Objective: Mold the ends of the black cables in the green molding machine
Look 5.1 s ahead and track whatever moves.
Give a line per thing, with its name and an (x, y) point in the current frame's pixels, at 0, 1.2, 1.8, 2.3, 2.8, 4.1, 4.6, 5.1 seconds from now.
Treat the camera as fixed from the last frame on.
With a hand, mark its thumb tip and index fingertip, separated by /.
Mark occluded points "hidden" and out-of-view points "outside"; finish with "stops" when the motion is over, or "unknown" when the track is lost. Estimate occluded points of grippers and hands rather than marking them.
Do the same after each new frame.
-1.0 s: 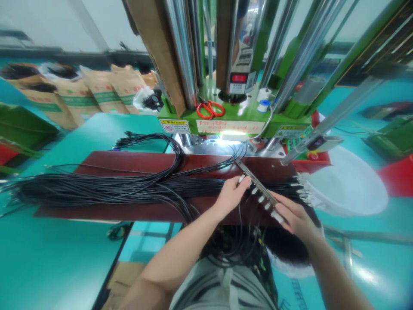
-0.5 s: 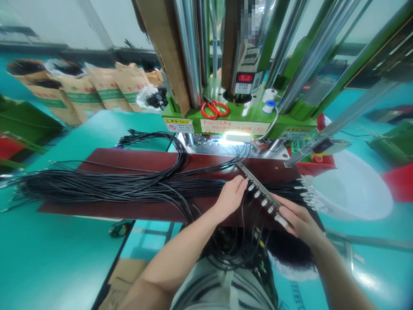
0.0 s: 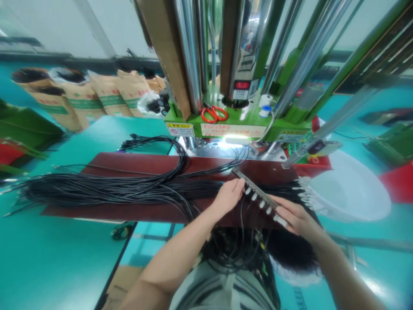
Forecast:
metal connector jig bar: (258, 191) (243, 174) stops
bunch of black cables: (241, 243) (248, 213) (249, 201) stops
bunch of black cables: (227, 167) (227, 167) (227, 167) (227, 167) (227, 167) (237, 152) (235, 147) (249, 160)
left hand: (243, 180)/(242, 193) (220, 166)/(218, 172) (220, 165)/(218, 171) (221, 165)/(219, 170) (220, 164)/(218, 170) (236, 137)/(244, 141) (238, 135)/(238, 134) (255, 147)/(258, 149)
right hand: (275, 206)/(265, 196) (265, 165)/(262, 168) (262, 159)/(259, 159) unknown

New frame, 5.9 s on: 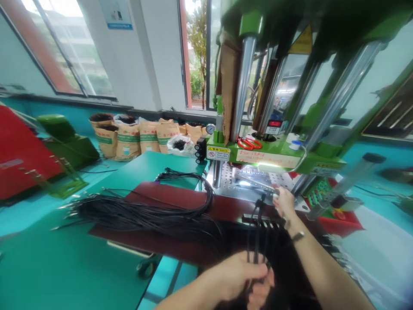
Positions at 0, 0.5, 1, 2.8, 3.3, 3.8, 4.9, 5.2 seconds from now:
metal connector jig bar: (257, 183) (260, 195) (264, 207) stops
bunch of black cables: (277, 254) (277, 254) (277, 254) (255, 202) (255, 204) (254, 206) (265, 205) (265, 205)
bunch of black cables: (256, 258) (168, 171) (195, 176) stops
left hand: (268, 270)/(269, 282) (154, 160)/(160, 159) (191, 164)/(190, 175) (259, 185)/(259, 185) unknown

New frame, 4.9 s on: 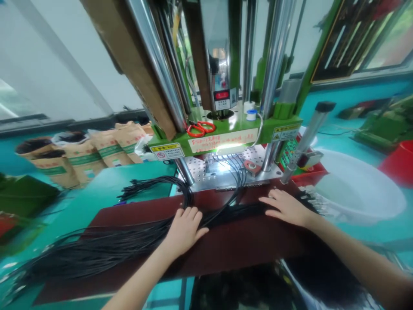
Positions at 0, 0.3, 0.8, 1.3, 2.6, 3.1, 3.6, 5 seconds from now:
left hand: (206, 226)/(202, 217) (220, 176)/(216, 171) (214, 166)/(214, 163) (222, 159)/(218, 159) (226, 160)/(226, 160) (224, 157)/(224, 156) (226, 161)/(224, 158) (228, 261)/(239, 260)
right hand: (268, 212)/(261, 200) (251, 172)/(246, 165) (239, 159)/(239, 161) (235, 159)/(234, 157) (228, 158)/(226, 157) (230, 154)/(227, 155) (227, 159)/(226, 159) unknown

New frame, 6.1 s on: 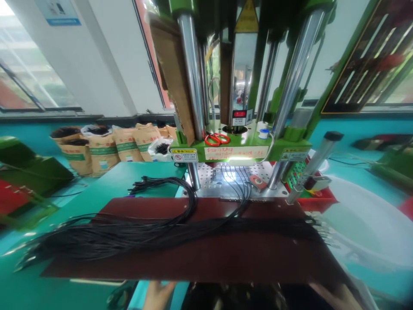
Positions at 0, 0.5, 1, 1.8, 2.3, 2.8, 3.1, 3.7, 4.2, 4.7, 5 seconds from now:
bunch of black cables: hidden hidden hidden hidden hidden hidden hidden (261, 223) (265, 208) (287, 302) (280, 296)
left hand: (179, 269)/(173, 259) (180, 269)/(174, 257) (177, 272)/(172, 264) (177, 272)/(172, 262) (215, 294)/(222, 267) (261, 232)/(262, 218) (260, 231)/(259, 217) (259, 228)/(257, 225) (261, 216)/(258, 215) outside (286, 273)/(286, 279)
right hand: (317, 278)/(315, 252) (313, 275)/(315, 268) (311, 275)/(310, 270) (310, 275)/(311, 270) (316, 229)/(308, 228) (305, 223)/(303, 226) (313, 223)/(312, 225) (333, 226)/(326, 224) (295, 250)/(285, 236) (297, 253)/(278, 258) (272, 248)/(257, 236)

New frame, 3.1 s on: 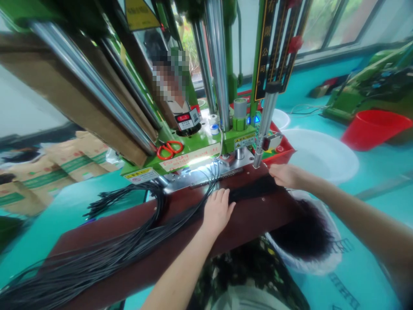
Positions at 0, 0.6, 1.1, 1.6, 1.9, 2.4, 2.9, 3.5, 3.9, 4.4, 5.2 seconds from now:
metal connector jig bar: (223, 177) (223, 177) (223, 177) (223, 177) (223, 177) (223, 177) (223, 177) (223, 177) (233, 184) (247, 189) (251, 187)
bunch of black cables: hidden (233, 194) (228, 182) (253, 258) (247, 255) (256, 251) (252, 249) (233, 242) (232, 246) (242, 250) (237, 249)
left hand: (233, 202)/(230, 190) (231, 199)/(230, 197) (224, 191)/(223, 191) (246, 289)/(246, 270) (250, 234)/(254, 237) (265, 222)/(259, 225) (253, 211)/(258, 219) (229, 204)/(231, 210) (232, 208)/(232, 214) (254, 211)/(250, 218) (228, 202)/(232, 212)
right hand: (276, 178)/(275, 179) (289, 176)/(283, 176) (256, 212)/(249, 201) (253, 217)/(239, 227) (237, 218)/(225, 211) (235, 199)/(223, 206) (240, 197)/(229, 200) (238, 175)/(230, 170) (246, 197)/(245, 199) (256, 201)/(249, 203) (258, 203)/(254, 195)

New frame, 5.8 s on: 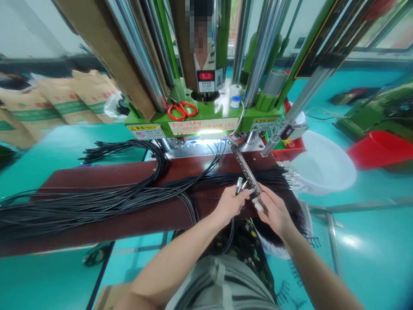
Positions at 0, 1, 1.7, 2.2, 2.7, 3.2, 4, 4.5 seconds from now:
metal connector jig bar: (248, 175) (245, 176) (241, 178) (237, 179) stops
left hand: (252, 188)/(248, 196) (244, 184)/(240, 193) (211, 171)/(215, 180) (234, 182)/(228, 186) (235, 182)/(227, 189) (234, 181)/(226, 188) (231, 178)/(227, 192) (223, 176)/(224, 191)
right hand: (260, 192)/(254, 183) (258, 193)/(252, 185) (255, 194)/(251, 186) (254, 195)/(249, 187) (253, 196)/(247, 187) (252, 198)/(248, 187) (255, 196)/(248, 188) (257, 196)/(250, 188)

